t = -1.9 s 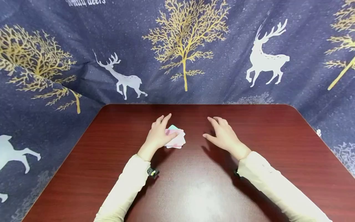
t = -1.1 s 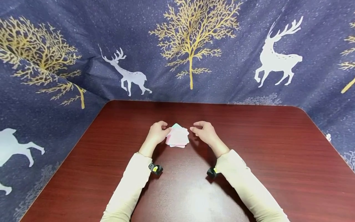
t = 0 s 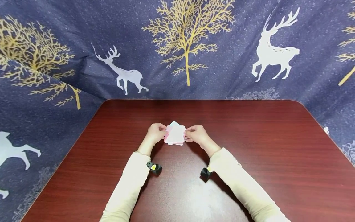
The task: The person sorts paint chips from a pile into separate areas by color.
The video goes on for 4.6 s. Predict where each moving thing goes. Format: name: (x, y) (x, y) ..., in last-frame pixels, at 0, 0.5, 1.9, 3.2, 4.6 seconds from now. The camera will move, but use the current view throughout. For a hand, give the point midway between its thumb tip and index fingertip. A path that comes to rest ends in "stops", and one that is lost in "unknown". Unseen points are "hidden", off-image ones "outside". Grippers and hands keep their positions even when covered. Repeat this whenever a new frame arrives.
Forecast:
pink paint chip: (175, 134) (174, 134) (194, 118) (215, 123) (215, 124)
left hand: (166, 131) (165, 131) (183, 116) (205, 120) (184, 108)
right hand: (184, 133) (183, 134) (204, 118) (223, 123) (206, 115)

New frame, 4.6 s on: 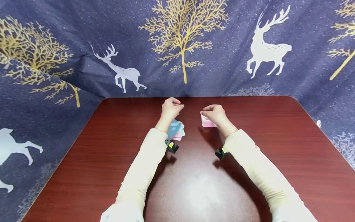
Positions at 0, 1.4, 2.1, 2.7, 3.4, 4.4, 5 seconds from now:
light blue paint chip: (175, 129) (175, 129) (172, 128) (174, 124) (187, 122) (212, 138) (215, 139)
left hand: (181, 105) (159, 125) (159, 127) (161, 120) (175, 115) (199, 129) (204, 131)
right hand: (202, 112) (184, 125) (183, 126) (184, 124) (199, 125) (220, 139) (223, 141)

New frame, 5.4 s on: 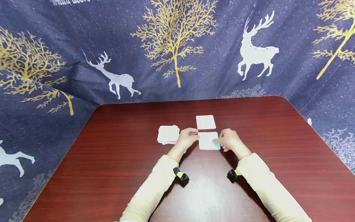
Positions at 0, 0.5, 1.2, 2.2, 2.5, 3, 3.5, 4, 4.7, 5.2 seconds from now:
left hand: (198, 134) (196, 130) (172, 117) (159, 123) (159, 125) (160, 127) (158, 126) (158, 125) (160, 123) (160, 119)
right hand: (216, 142) (217, 137) (194, 125) (176, 128) stops

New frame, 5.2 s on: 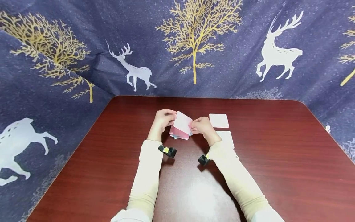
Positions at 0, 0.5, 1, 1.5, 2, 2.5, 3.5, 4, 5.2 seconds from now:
pink paint chip: (184, 123) (199, 115) (215, 113) (220, 116) (221, 117) stops
left hand: (176, 114) (188, 109) (203, 108) (210, 113) (209, 112) (211, 113) (212, 112) (200, 107) (172, 120)
right hand: (190, 125) (206, 113) (221, 111) (226, 113) (226, 113) (226, 113) (226, 111) (214, 108) (189, 122)

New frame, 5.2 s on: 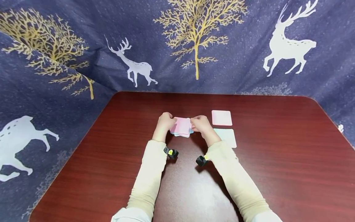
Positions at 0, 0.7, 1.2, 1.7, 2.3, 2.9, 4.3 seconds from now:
pink paint chip: (181, 126) (181, 126) (180, 125) (181, 123) (186, 119) (205, 117) (223, 115)
left hand: (173, 118) (173, 120) (171, 121) (172, 119) (177, 115) (194, 113) (213, 114)
right hand: (190, 120) (191, 121) (191, 120) (190, 120) (196, 117) (214, 114) (230, 112)

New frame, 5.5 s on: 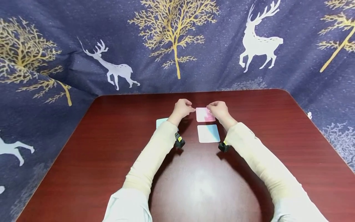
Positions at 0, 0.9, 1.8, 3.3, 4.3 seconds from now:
light blue paint chip: (161, 123) (161, 123) (161, 126) (161, 123) (197, 122)
left hand: (193, 107) (161, 117) (154, 123) (155, 120) (189, 120)
right hand: (208, 106) (174, 117) (171, 122) (174, 120) (209, 119)

